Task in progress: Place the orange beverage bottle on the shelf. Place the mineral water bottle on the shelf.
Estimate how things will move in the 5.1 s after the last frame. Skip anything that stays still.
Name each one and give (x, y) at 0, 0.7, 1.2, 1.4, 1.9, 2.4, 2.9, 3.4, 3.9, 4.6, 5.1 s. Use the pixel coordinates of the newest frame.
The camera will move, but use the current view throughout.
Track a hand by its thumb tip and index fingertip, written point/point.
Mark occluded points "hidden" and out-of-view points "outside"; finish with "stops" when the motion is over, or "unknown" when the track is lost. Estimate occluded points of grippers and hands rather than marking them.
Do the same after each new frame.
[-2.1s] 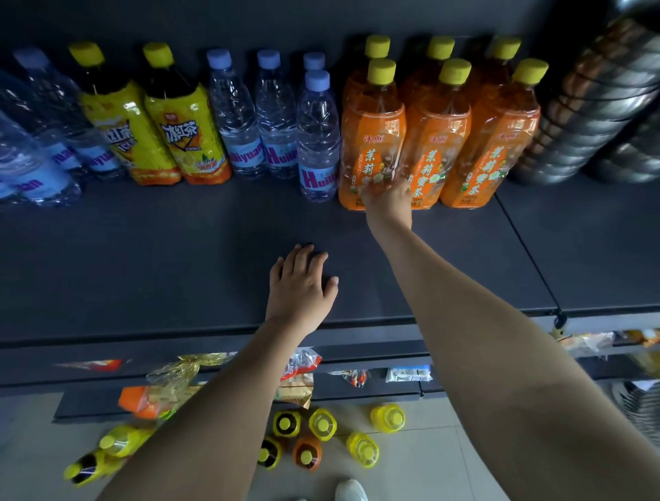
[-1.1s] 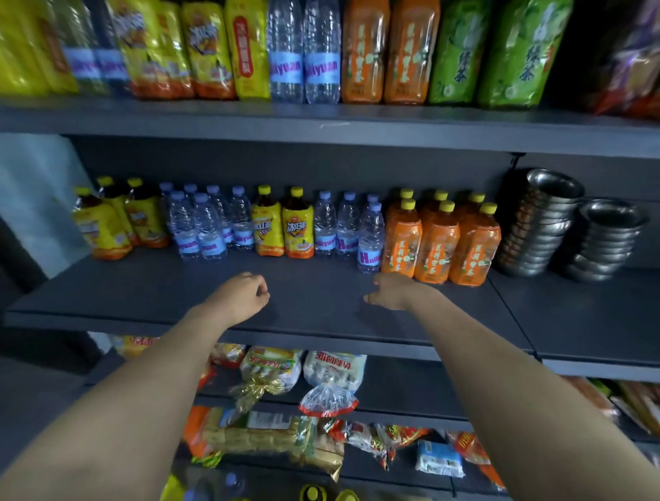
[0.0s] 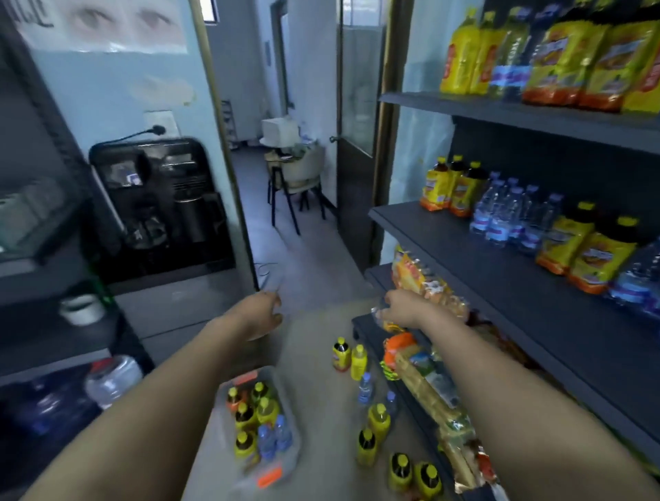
blue-capped mineral water bottle: (283, 434) (283, 434) (283, 434) (283, 434) (283, 434) (281, 432) (282, 434) (279, 428) (289, 363) (358, 264) (473, 266)
left hand: (280, 314)/(275, 304) (168, 361)/(165, 358) (204, 368)/(201, 368) (209, 384)/(207, 386) (233, 418)/(230, 426) (241, 434)/(239, 431) (244, 437)/(243, 431) (243, 421)/(241, 418) (252, 361)/(250, 356) (308, 254)/(312, 248) (407, 251)/(409, 247)
right hand: (376, 313)/(389, 312) (219, 345)/(227, 332) (237, 355)/(238, 357) (243, 378)/(245, 377) (263, 421)/(268, 412) (275, 427)/(277, 417) (281, 423)/(281, 422) (280, 411)/(279, 411) (287, 349)/(291, 342) (357, 232)/(371, 222) (486, 216)/(506, 212)

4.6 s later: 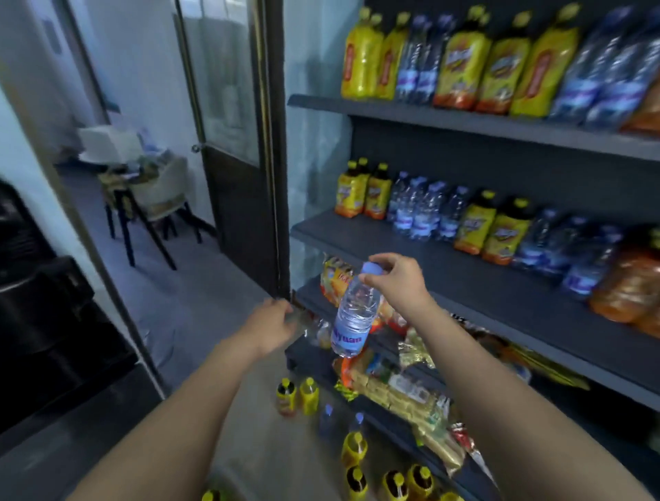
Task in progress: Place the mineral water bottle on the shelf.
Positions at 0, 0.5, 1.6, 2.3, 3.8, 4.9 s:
blue-capped mineral water bottle: (356, 312) (498, 280) (573, 262) (554, 262) (560, 251) (562, 252)
left hand: (293, 321)/(289, 309) (417, 283)/(409, 276) (511, 290)/(508, 284) (504, 296)/(502, 287) (503, 296)/(497, 292) (496, 292)/(494, 285)
right hand: (359, 277)/(367, 259) (508, 232)/(517, 223) (590, 238)/(598, 233) (561, 245)/(568, 242) (552, 263)/(573, 264) (551, 290)/(573, 292)

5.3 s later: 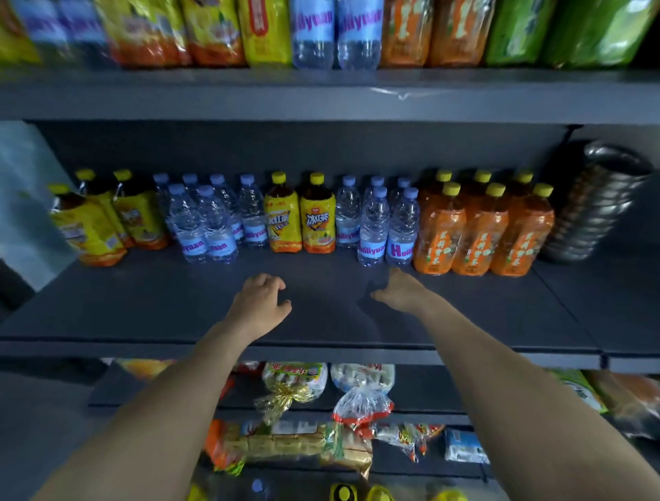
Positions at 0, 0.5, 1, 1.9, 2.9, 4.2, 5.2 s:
left hand: (289, 298)/(282, 284) (172, 300)/(161, 280) outside unknown
right hand: (371, 294)/(389, 271) (327, 275)/(330, 240) (237, 494)/(210, 429) unknown

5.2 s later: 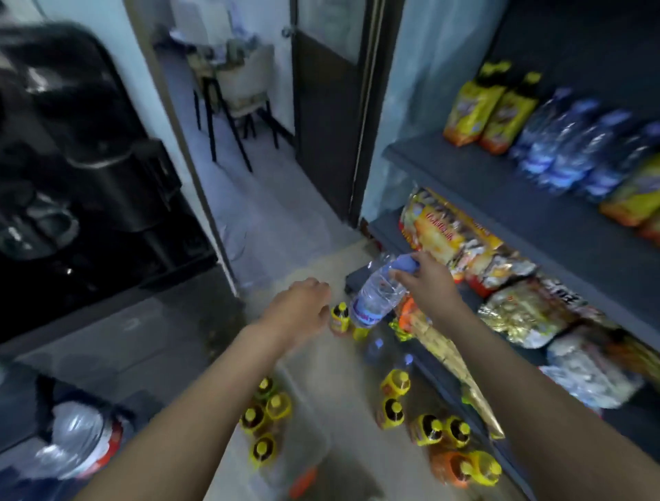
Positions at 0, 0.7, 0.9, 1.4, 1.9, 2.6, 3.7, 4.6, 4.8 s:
blue-capped mineral water bottle: (381, 293) outside outside outside outside outside outside outside outside
left hand: (327, 297)/(325, 289) outside outside outside outside outside outside outside (659, 269)/(659, 262)
right hand: (393, 266)/(402, 257) outside outside outside outside outside outside outside outside

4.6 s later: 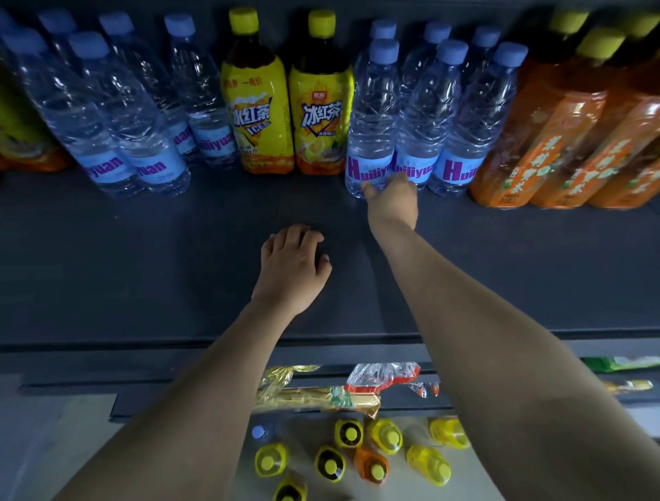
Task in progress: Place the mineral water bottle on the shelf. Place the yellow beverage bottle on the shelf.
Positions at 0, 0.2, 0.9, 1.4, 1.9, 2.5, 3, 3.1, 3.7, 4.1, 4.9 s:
left hand: (323, 253)/(318, 234) (320, 259)/(316, 240) (142, 327)/(150, 297) outside unknown
right hand: (365, 179)/(390, 178) (354, 216)/(379, 194) (315, 347)/(330, 291) (161, 364)/(191, 263) unknown

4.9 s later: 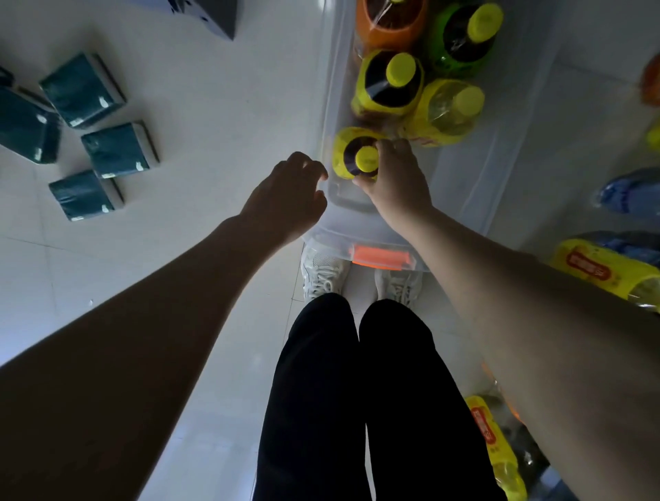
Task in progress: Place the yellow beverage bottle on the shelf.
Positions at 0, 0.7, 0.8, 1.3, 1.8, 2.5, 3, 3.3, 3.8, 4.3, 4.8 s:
yellow iced tea bottle: (357, 154) (383, 176) (397, 186) hidden hidden hidden hidden hidden hidden hidden hidden
left hand: (317, 186)/(323, 167) (318, 203)/(322, 183) (328, 207)/(332, 186) unknown
right hand: (354, 175)/(374, 145) (390, 184)/(407, 156) (407, 195)/(427, 166) unknown

